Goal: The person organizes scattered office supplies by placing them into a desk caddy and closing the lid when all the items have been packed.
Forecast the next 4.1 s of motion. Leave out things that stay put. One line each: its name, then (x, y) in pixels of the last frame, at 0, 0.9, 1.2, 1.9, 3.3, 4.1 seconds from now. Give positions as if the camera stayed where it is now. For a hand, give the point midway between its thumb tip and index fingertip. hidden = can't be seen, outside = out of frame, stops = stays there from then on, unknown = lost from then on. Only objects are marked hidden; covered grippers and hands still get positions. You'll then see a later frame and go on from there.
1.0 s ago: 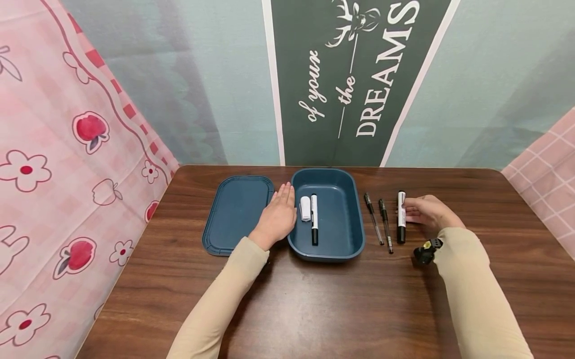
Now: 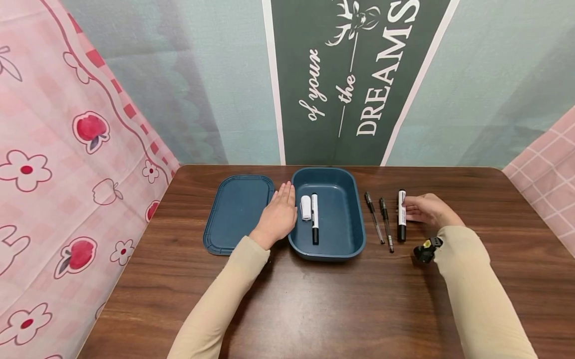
white marker with black cap: (402, 215) (392, 207) (382, 203) (357, 197) (323, 213) (320, 217)
right hand: (409, 204) (400, 197) (389, 192) (361, 187) (329, 203) (330, 202)

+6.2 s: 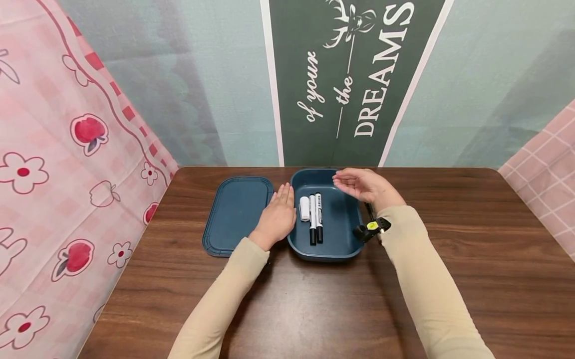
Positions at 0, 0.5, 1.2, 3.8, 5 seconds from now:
right hand: (345, 173) (369, 175) (388, 199) (397, 208) (397, 207)

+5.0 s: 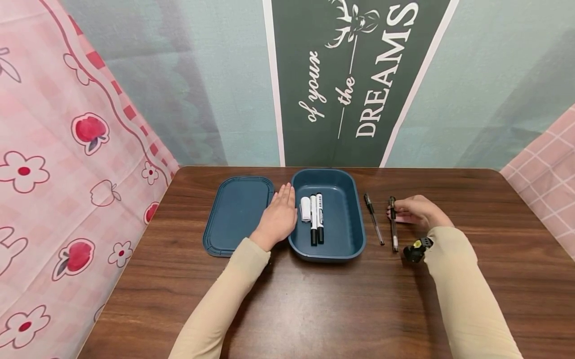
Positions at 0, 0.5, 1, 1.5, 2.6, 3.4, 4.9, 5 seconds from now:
black gel pen with clear barrel: (394, 223) (396, 220) (392, 214) (382, 208) (356, 203) (338, 207) (331, 212) (331, 213)
right hand: (399, 208) (405, 205) (403, 198) (393, 192) (361, 185) (342, 189) (334, 198) (335, 199)

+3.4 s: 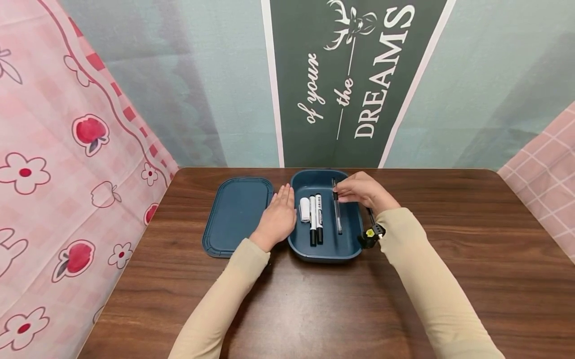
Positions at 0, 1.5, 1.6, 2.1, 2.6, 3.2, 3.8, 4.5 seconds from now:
black gel pen with clear barrel: (337, 207) (330, 212) (330, 213) (328, 222) stops
right hand: (341, 189) (333, 198) (334, 199) (337, 199) (337, 198) (337, 190) (344, 182) (369, 185)

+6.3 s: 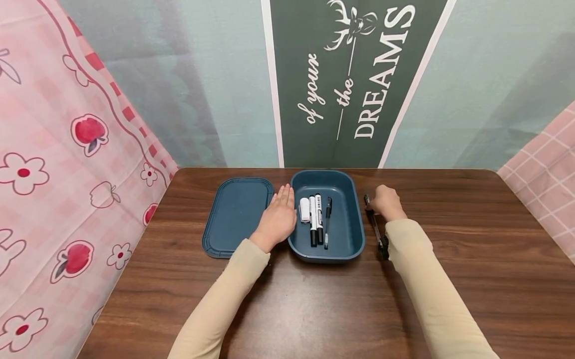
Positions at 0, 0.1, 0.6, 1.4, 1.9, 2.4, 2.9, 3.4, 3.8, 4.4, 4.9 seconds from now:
black gel pen with clear barrel: (373, 219) (373, 219) (375, 220) (378, 218) (378, 219) (379, 221) (382, 220) (383, 213) (373, 198) (364, 200) (352, 204)
right hand: (379, 209) (379, 209) (382, 209) (383, 207) (385, 207) (385, 205) (387, 204) (391, 197) (379, 182) (368, 185) (354, 190)

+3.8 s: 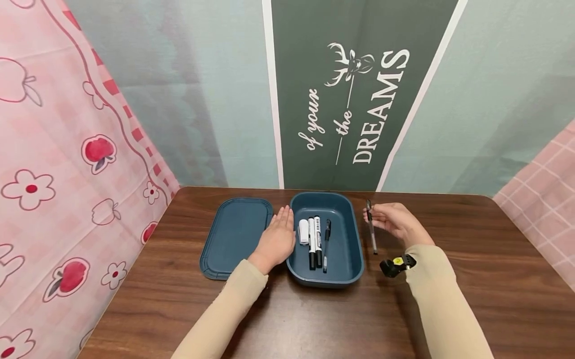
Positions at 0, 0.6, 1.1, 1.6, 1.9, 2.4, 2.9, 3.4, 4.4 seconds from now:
black gel pen with clear barrel: (372, 227) (363, 229) (351, 233) (347, 231) (338, 228) (333, 232) (326, 238) (324, 244) (325, 257)
right hand: (378, 211) (367, 214) (353, 219) (350, 214) (342, 213) (336, 216) (331, 226) (331, 232) (304, 215)

